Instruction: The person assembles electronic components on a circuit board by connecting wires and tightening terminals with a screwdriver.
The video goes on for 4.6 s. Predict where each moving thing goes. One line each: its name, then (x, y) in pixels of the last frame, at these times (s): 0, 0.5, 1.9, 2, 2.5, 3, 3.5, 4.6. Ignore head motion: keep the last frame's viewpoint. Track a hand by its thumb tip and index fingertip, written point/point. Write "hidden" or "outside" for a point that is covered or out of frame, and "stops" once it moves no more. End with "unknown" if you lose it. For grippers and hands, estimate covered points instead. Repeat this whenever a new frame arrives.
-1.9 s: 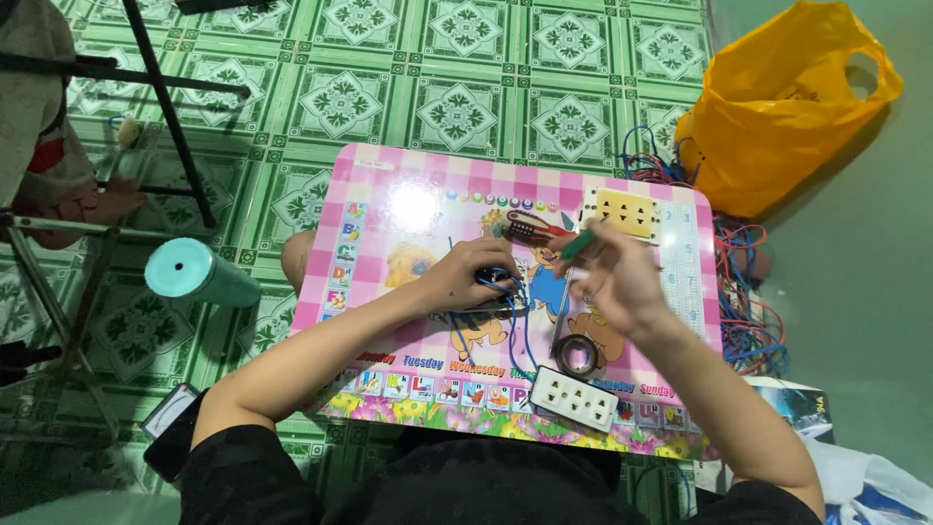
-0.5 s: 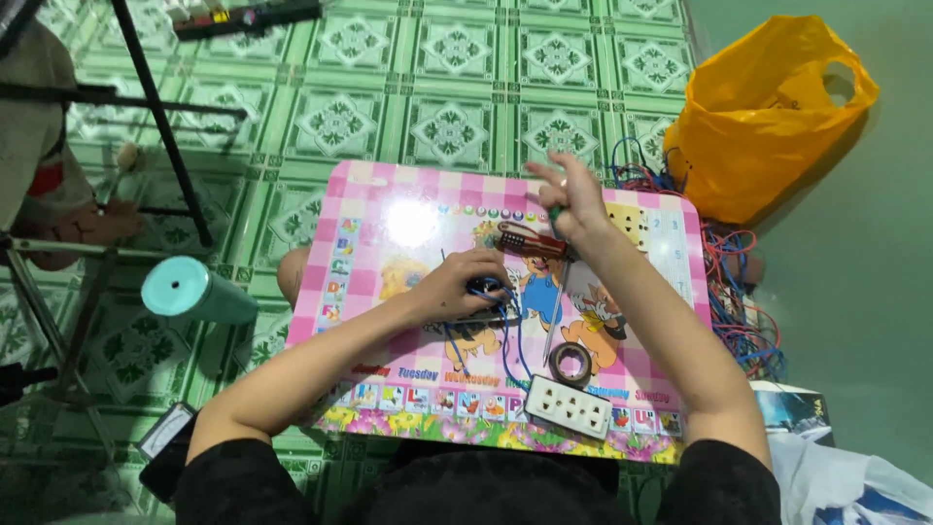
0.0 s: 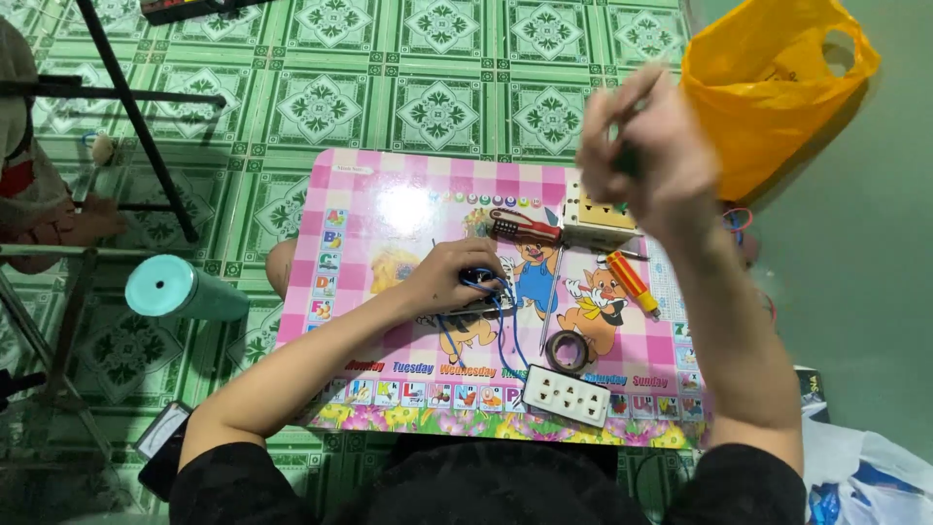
green-handled screwdriver: (627, 157) (537, 283) hidden hidden hidden hidden hidden hidden
open socket box with blue wires: (478, 293) (482, 283) (485, 288) (487, 285) (488, 281) (488, 281) stops
left hand: (502, 281)/(502, 274) (502, 275)/(502, 262) (503, 278)/(507, 269) (502, 277)/(507, 268) (505, 277)/(511, 251) (501, 277)/(514, 237) (491, 276)/(515, 245) (490, 274)/(513, 267)
right hand: (632, 124)/(628, 118) (531, 283)/(530, 277) (528, 273)/(517, 272) (529, 271)/(518, 273) (530, 275)/(518, 274) (531, 266)/(520, 272) (530, 267)/(522, 272) (535, 273)/(525, 270)

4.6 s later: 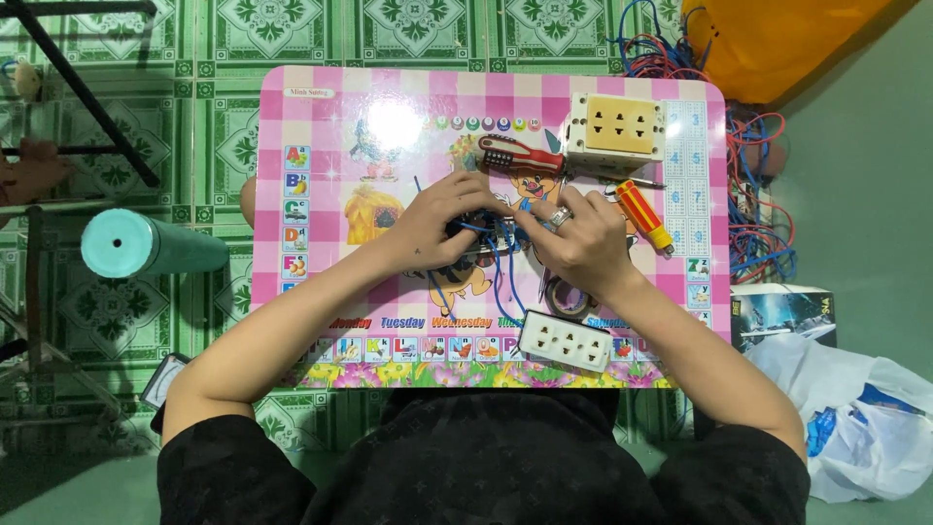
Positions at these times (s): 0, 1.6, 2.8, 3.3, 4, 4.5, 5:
green-handled screwdriver: hidden hidden (564, 256) (564, 256) (564, 256) (536, 237) hidden
left hand: (481, 222)/(507, 213) (482, 217)/(505, 207) (479, 221)/(494, 208) (480, 224)/(495, 212) (461, 232)/(491, 198) (479, 226)/(499, 209) (491, 222)/(504, 205)

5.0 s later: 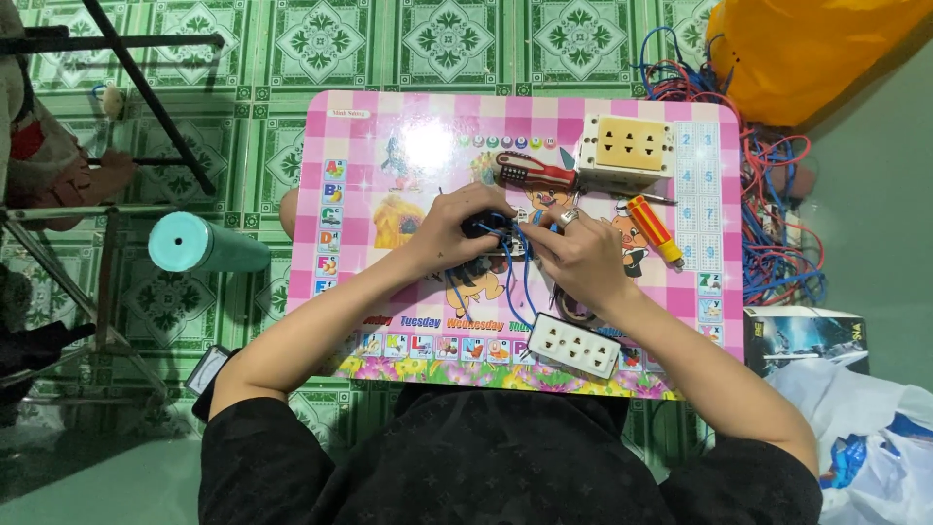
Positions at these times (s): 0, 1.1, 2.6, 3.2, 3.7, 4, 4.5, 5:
left hand: (505, 229)/(517, 213) (502, 231)/(514, 185) (507, 230)/(515, 215) (502, 227)/(509, 214) (498, 231)/(513, 212) (492, 231)/(516, 207) (510, 192)/(495, 37) (506, 54)/outside
right hand: (529, 233)/(527, 235) (536, 222)/(530, 224) (534, 229)/(529, 232) (537, 239)/(527, 229) (527, 226)/(529, 225) stops

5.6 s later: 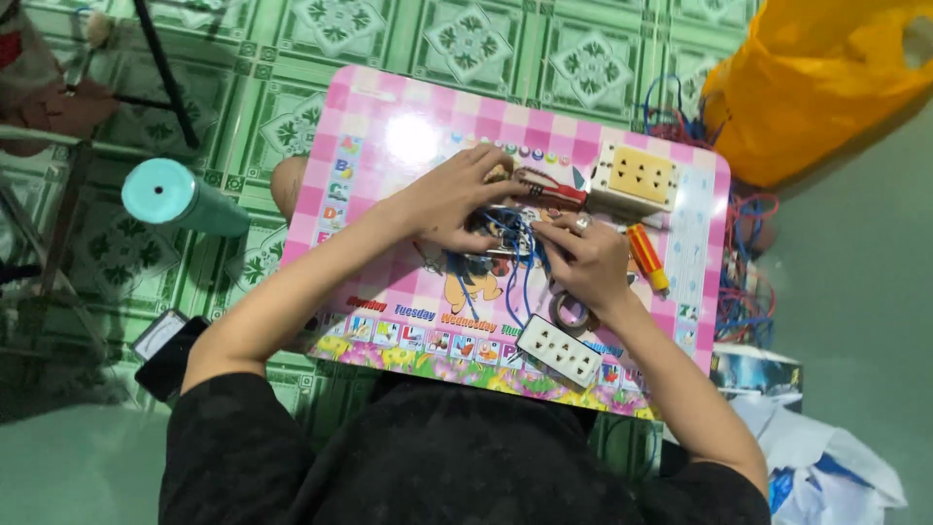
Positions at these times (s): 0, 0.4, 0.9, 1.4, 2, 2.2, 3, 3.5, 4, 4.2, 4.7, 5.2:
green-handled screwdriver: (560, 251) (562, 252) (561, 247) (561, 242) (590, 237) (589, 239) (597, 224) (594, 226) (563, 207) (556, 209) (551, 214) (547, 217)
open socket box with blue wires: (497, 232) (502, 234) (504, 232) (502, 232) (502, 229) (504, 229) (513, 224) (527, 225) (527, 229) stops
left hand: (497, 248)/(526, 195) (510, 255)/(515, 216) (513, 247)/(520, 216) (514, 247)/(522, 211) (508, 208)/(512, 207) (509, 205)/(514, 201) (493, 240)/(523, 198) (522, 248)/(520, 205) (529, 246)/(530, 210) stops
right hand: (542, 234)/(536, 233) (542, 232)/(539, 230) (548, 229)/(546, 231) (543, 229)/(541, 230) (579, 225)/(573, 223) (577, 228)/(571, 225) (577, 229)/(601, 197) (601, 234)/(613, 202) (564, 209)/(565, 186) (556, 211)/(552, 187) (552, 211)/(544, 195) (552, 210)/(539, 205)

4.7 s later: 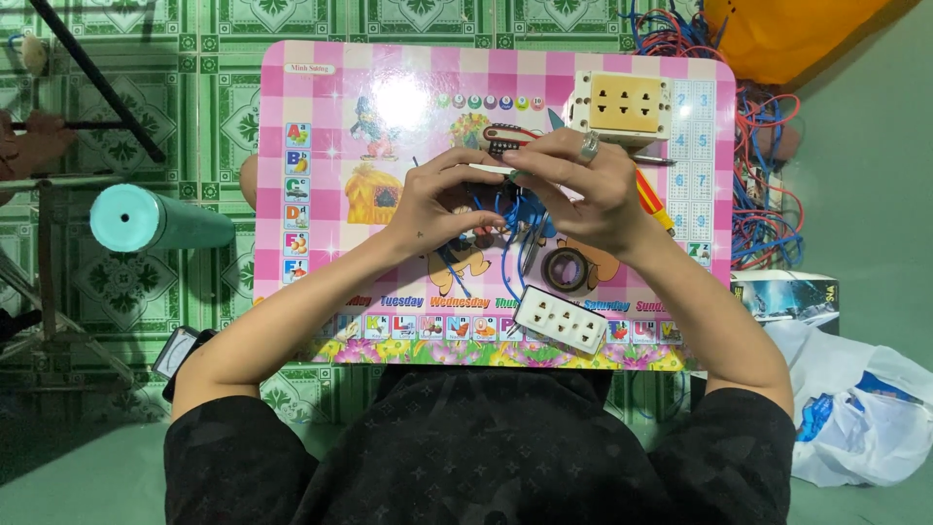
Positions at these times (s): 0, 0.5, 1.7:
green-handled screwdriver: (518, 178) (511, 183) (595, 177)
left hand: (506, 218)/(504, 174) (506, 217)/(505, 178) (487, 183)/(477, 168)
right hand: (519, 172)/(504, 157) (517, 173)/(498, 172) (574, 186)/(574, 163)

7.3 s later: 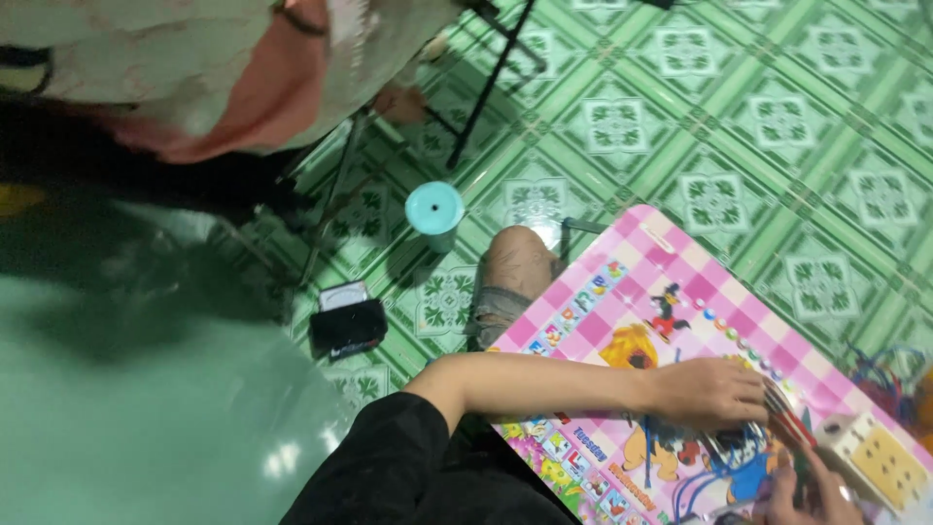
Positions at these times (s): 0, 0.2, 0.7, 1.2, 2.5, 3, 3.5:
green-handled screwdriver: (799, 474) (804, 481) (864, 487) outside (876, 519) (873, 522) (882, 520)
open socket box with blue wires: (729, 436) (734, 434) (735, 432) (740, 432) (733, 452) stops
left hand: (755, 416)/(764, 423) (755, 412)/(771, 420) (736, 422)/(753, 419) (744, 423)/(754, 415) (754, 457)/(750, 440) stops
right hand: (787, 462)/(794, 438) (789, 457)/(803, 437) (860, 499)/(888, 478) outside (875, 509)/(906, 491) (868, 501)/(898, 489) (883, 503)/(912, 490)

